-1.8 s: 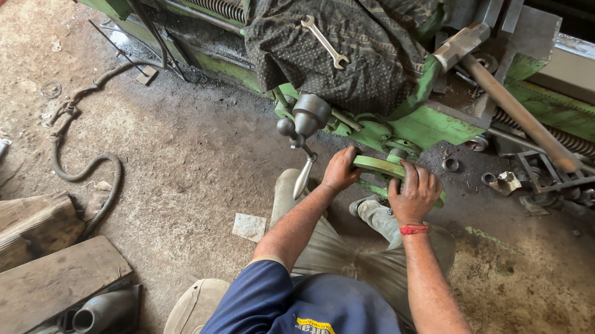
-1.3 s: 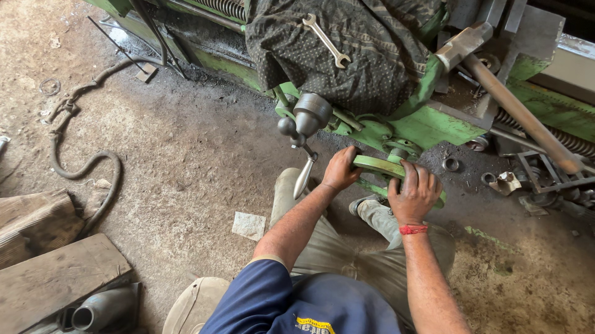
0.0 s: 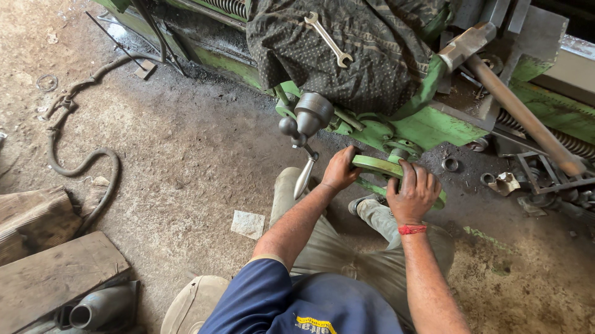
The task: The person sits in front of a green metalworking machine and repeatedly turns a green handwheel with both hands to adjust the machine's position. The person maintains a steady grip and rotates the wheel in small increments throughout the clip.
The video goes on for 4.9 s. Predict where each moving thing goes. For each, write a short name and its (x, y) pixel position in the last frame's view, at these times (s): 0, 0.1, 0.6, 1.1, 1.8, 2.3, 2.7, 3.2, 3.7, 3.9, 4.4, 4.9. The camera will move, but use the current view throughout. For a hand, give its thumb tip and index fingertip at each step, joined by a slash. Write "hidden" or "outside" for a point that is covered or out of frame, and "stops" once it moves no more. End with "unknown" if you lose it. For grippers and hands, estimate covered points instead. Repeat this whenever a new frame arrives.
green handwheel: (385, 170) (385, 170) (384, 170) (383, 171) (384, 170) (382, 169) (378, 171) (378, 169) (382, 169) (389, 170) (394, 173) (399, 174)
left hand: (359, 167)/(354, 155) (358, 166)/(354, 155) (358, 167)/(354, 155) (358, 167)/(354, 154) (357, 167)/(354, 154) (360, 168)/(357, 153) (360, 171)/(355, 158) (359, 170)/(355, 156) (369, 173)/(364, 152) (382, 176)/(386, 151) (383, 171)/(383, 156) (379, 168)/(380, 153)
right hand: (396, 177)/(402, 161) (396, 177)/(402, 161) (394, 178)/(401, 161) (393, 177)/(400, 161) (393, 177)/(399, 161) (393, 178)/(400, 161) (394, 177)/(397, 163) (392, 176)/(396, 161) (386, 178)/(396, 157) (385, 182)/(401, 148) (398, 184)/(413, 161) (406, 190)/(425, 177)

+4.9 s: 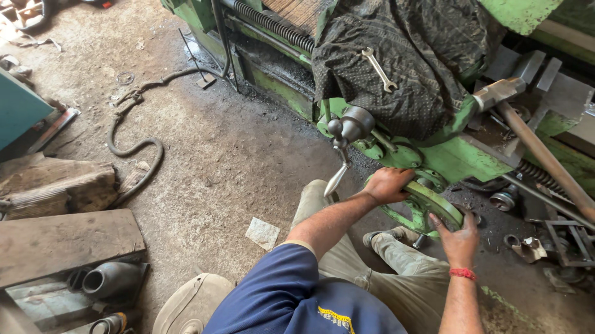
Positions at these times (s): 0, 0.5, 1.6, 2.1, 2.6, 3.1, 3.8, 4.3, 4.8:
right hand: (432, 216)/(452, 208) (448, 221)/(456, 216) (449, 222)/(456, 218) stops

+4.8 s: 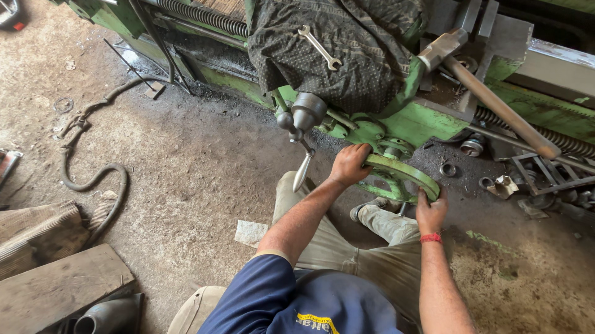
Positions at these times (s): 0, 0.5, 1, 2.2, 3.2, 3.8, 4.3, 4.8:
green handwheel: (400, 173) (400, 172) (399, 171) (385, 167) stops
right hand: (421, 189)/(429, 183) (422, 189)/(430, 183) (423, 189)/(431, 183) (387, 173)/(403, 161) stops

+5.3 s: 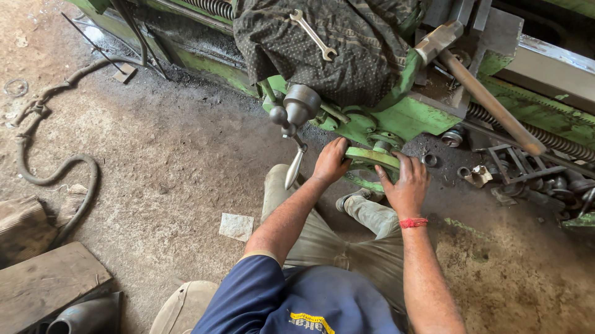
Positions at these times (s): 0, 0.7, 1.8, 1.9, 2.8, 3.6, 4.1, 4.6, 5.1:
green handwheel: (374, 160) (373, 160) (368, 164) (373, 163) (384, 168) (401, 173) (391, 179) stops
left hand: (348, 159)/(346, 144) (347, 160)/(345, 147) (346, 165)/(340, 149) (352, 167)/(347, 148) (367, 165)/(374, 150) (371, 163)/(378, 149) (363, 166)/(370, 155) (361, 164)/(368, 151) (361, 163)/(367, 151)
right hand: (375, 168)/(395, 153) (374, 170)/(395, 155) (373, 174)/(394, 158) (375, 174)/(395, 156) (383, 177)/(398, 157) (421, 187)/(429, 179) (411, 191)/(420, 180) stops

